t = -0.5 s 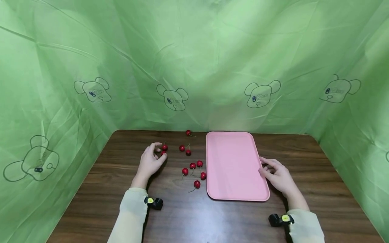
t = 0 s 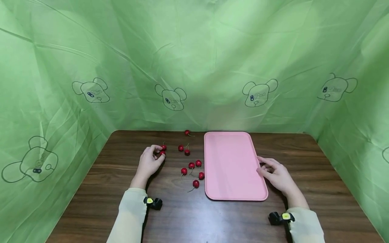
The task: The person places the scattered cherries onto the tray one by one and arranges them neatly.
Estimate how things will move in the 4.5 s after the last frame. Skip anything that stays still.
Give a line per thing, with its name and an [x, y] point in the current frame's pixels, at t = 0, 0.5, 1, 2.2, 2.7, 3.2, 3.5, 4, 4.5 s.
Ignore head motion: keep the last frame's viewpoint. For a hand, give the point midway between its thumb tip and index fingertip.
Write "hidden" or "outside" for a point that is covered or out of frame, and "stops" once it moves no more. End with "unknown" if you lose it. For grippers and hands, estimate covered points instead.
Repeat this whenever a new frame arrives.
red cherry: [162, 153] [162, 153] [162, 153] [161, 154] [162, 152] [169, 147] [184, 141] [214, 137] [237, 139]
left hand: [161, 153] [161, 154] [161, 155] [160, 155] [160, 154] [168, 148] [183, 142] [215, 139] [238, 140]

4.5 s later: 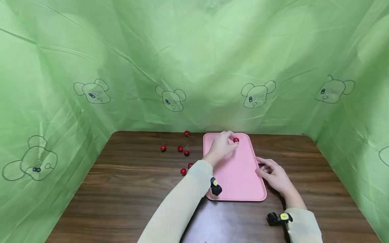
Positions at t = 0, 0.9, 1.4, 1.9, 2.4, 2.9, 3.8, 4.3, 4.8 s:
red cherry: [236, 140] [247, 150] stops
left hand: [237, 141] [248, 151] [249, 152] [248, 151] [249, 151] [248, 149] [215, 136] [174, 140] [161, 141]

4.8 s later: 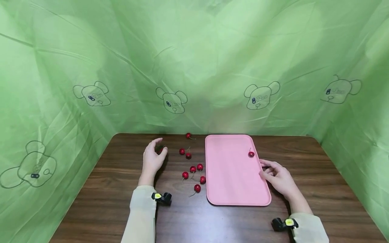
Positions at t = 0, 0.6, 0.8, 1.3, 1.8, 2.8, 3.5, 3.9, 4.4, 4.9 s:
left hand: [162, 143] [159, 148] [160, 148] [162, 150] stops

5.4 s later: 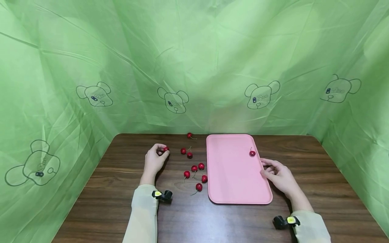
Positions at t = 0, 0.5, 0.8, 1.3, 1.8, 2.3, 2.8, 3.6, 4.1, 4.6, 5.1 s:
red cherry: [166, 149] [174, 146] [194, 144] [221, 142] [236, 147] [242, 151] stops
left hand: [165, 150] [173, 146] [193, 145] [222, 142] [237, 148] [244, 152] [244, 154] [244, 153] [228, 144] [184, 142] [179, 147]

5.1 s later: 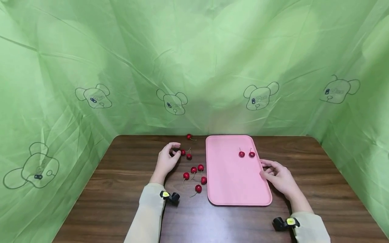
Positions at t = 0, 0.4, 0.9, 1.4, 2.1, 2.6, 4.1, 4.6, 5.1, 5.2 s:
red cherry: [183, 153] [183, 153] [183, 152] [183, 152] [183, 153] [183, 153] [183, 147] [194, 141] [213, 138] [217, 139]
left hand: [178, 149] [179, 150] [181, 151] [182, 152] [182, 154] [182, 155] [182, 148] [193, 142] [213, 140] [218, 140]

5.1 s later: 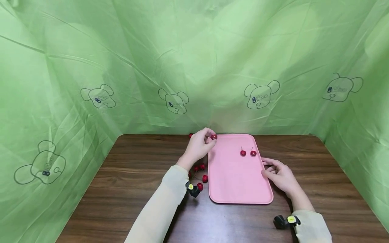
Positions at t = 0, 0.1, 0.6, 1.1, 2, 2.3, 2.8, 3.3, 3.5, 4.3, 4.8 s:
red cherry: [214, 137] [218, 138] [230, 145] [232, 150] stops
left hand: [214, 138] [219, 139] [231, 146] [233, 152] [233, 154] [233, 154] [232, 151] [221, 142] [211, 141] [185, 145] [186, 149]

